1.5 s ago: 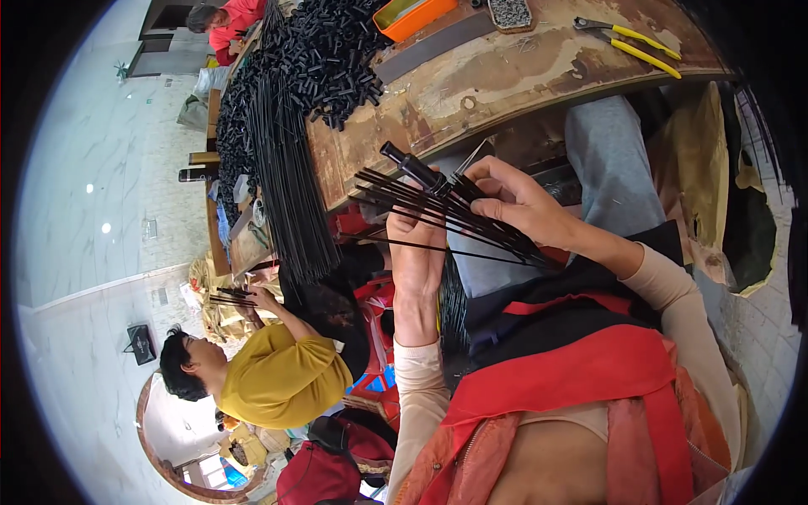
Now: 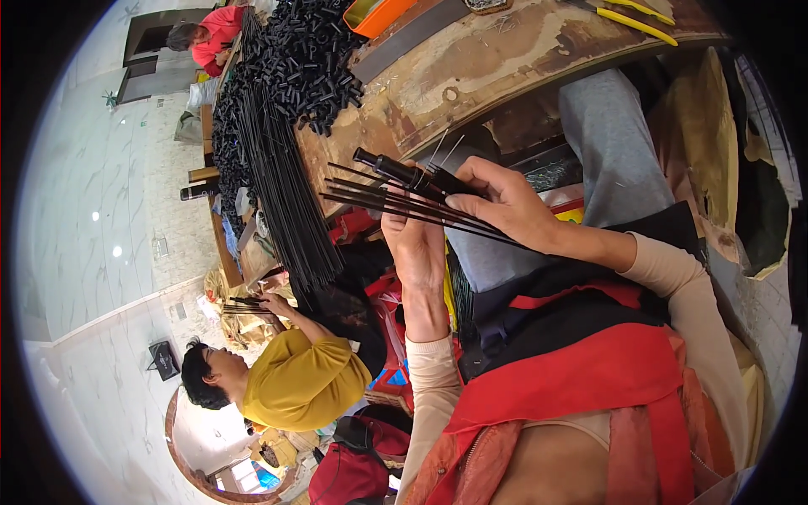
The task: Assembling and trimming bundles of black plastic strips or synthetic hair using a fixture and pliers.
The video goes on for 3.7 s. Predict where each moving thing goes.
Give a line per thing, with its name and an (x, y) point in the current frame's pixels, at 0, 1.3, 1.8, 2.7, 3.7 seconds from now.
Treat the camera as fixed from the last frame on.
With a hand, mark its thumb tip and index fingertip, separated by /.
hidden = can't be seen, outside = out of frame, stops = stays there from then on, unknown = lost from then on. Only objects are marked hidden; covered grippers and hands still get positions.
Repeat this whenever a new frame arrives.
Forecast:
black umbrella rib assembly with plastic hub and wire: (436, 196) (427, 206) (431, 207) (412, 198) (427, 196)
left hand: (424, 198)/(407, 168) (415, 221)/(399, 179) (421, 207)/(409, 177) (425, 185)/(413, 177) (444, 180)/(434, 169)
right hand: (455, 204)/(458, 197) (450, 208)/(453, 211) (455, 200)/(456, 204) (444, 195)/(444, 182) (459, 185)/(453, 178)

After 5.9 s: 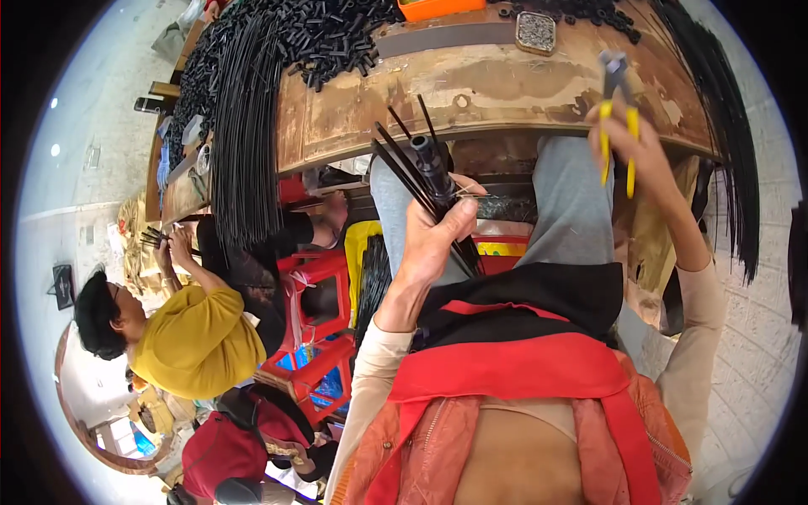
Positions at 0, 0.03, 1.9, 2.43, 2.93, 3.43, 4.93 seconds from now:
black umbrella rib assembly with plastic hub and wire: (436, 189) (434, 191) (461, 201) (447, 189) (439, 190) (445, 201) (434, 201)
yellow-handled cutting pliers: (617, 111) (605, 134) (545, 227) (519, 199) (519, 217) (528, 228) (515, 240)
left hand: (474, 204)/(478, 189) (472, 203)/(476, 191) (498, 230)/(509, 191) (477, 204)/(489, 176) (466, 208)/(484, 173) (471, 221)/(485, 200) (461, 207)/(461, 216)
right hand: (621, 119)/(606, 121) (600, 142)/(586, 146) (546, 265)/(555, 219) (541, 222)/(550, 174) (539, 231)/(554, 201) (529, 242)/(536, 227) (507, 241)/(519, 246)

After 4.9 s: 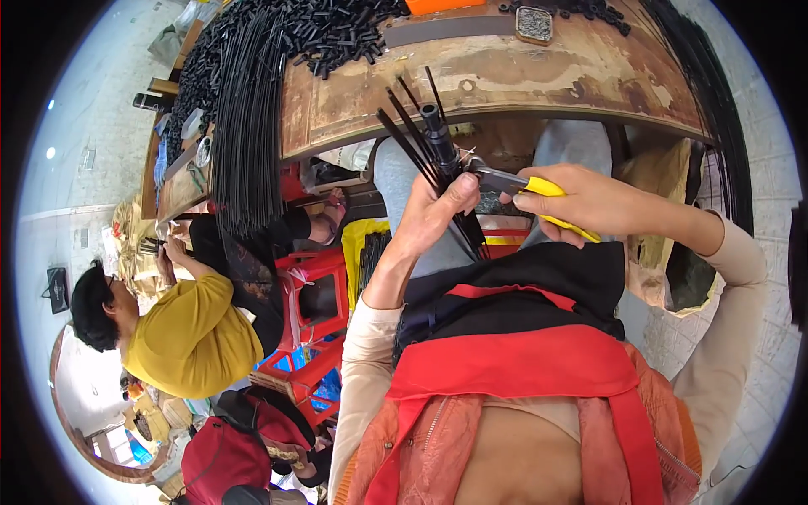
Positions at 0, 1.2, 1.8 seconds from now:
yellow-handled cutting pliers: (530, 192) (536, 143) (556, 193)
left hand: (471, 173)/(471, 186) (484, 176)/(476, 180) (488, 185)/(480, 182)
right hand: (519, 202)/(529, 212) (558, 154)/(505, 123) (563, 232)/(532, 185)

